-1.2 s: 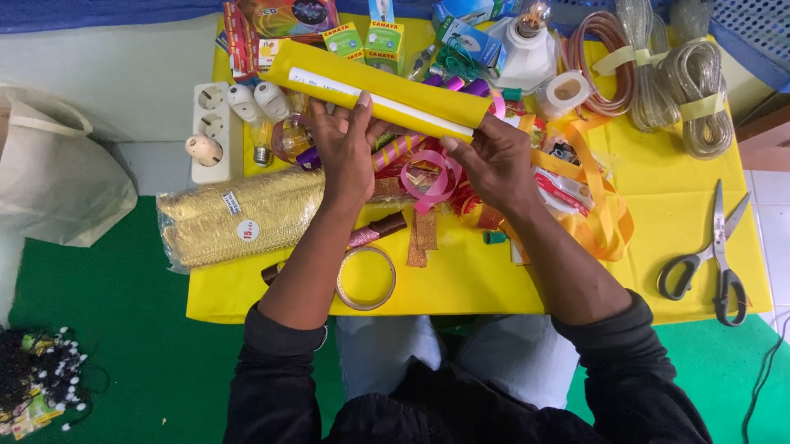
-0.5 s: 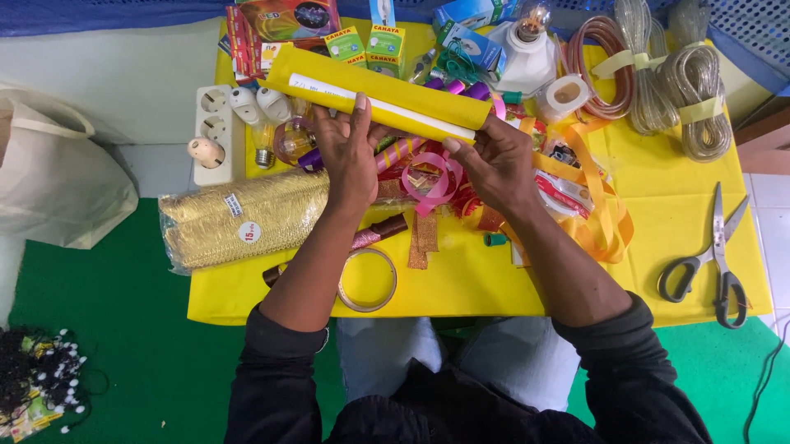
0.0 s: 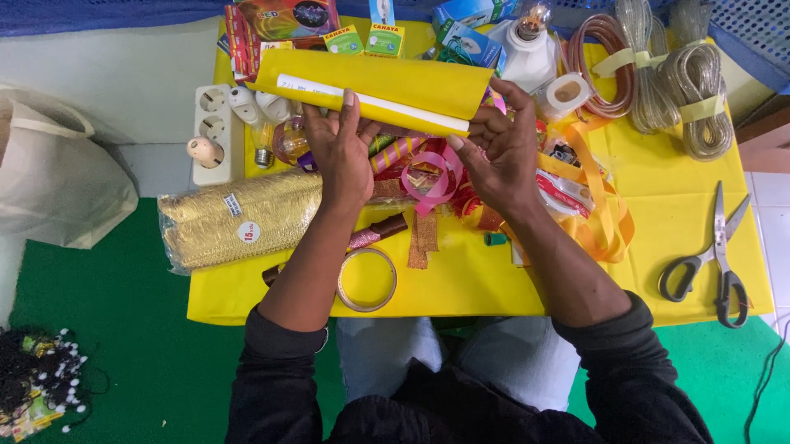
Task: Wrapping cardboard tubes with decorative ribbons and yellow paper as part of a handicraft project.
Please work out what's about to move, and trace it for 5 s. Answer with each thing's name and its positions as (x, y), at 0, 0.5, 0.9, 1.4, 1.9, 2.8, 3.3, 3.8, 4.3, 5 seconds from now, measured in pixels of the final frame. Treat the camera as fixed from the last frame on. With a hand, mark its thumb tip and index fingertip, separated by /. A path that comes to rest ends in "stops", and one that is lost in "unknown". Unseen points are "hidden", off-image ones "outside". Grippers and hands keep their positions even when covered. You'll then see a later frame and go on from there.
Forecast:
yellow paper sheet: (374, 88) (375, 93) (374, 93) (362, 85) (364, 75) (375, 82) (369, 101) (371, 89) (373, 94) (356, 107)
left hand: (348, 100)/(320, 75) (347, 93)/(332, 80) (348, 92)/(330, 78) (340, 96)/(326, 86) (357, 110)/(345, 103) (345, 95)/(322, 81) (338, 92)/(312, 81) (321, 91)/(306, 81) (332, 101)/(313, 95) (338, 101)/(318, 91)
right hand: (451, 135)/(490, 85) (448, 151)/(450, 120) (450, 148)/(451, 122) (462, 139)/(458, 121) (474, 123)/(467, 102) (468, 132)/(461, 111) (447, 146)/(446, 115) (451, 147)/(449, 121) (456, 134)/(458, 107) (444, 151)/(445, 136)

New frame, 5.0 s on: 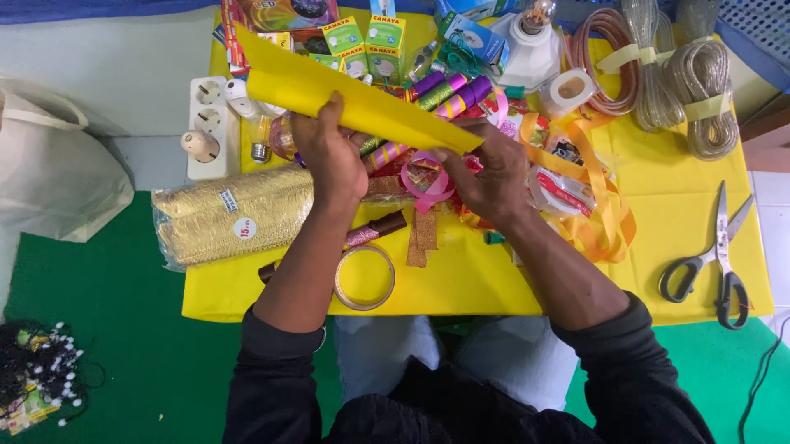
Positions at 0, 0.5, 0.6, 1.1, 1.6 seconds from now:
yellow paper sheet: (355, 101) (346, 108) (350, 108) (379, 81) (348, 91)
left hand: (338, 95)/(316, 84) (293, 91)/(303, 86) (301, 92)/(299, 77) (354, 104)/(336, 74) (341, 87)/(311, 67)
right hand: (445, 148)/(447, 132) (444, 148)/(440, 137) (442, 145)/(446, 137) (477, 125)/(466, 109) (440, 150)/(442, 129)

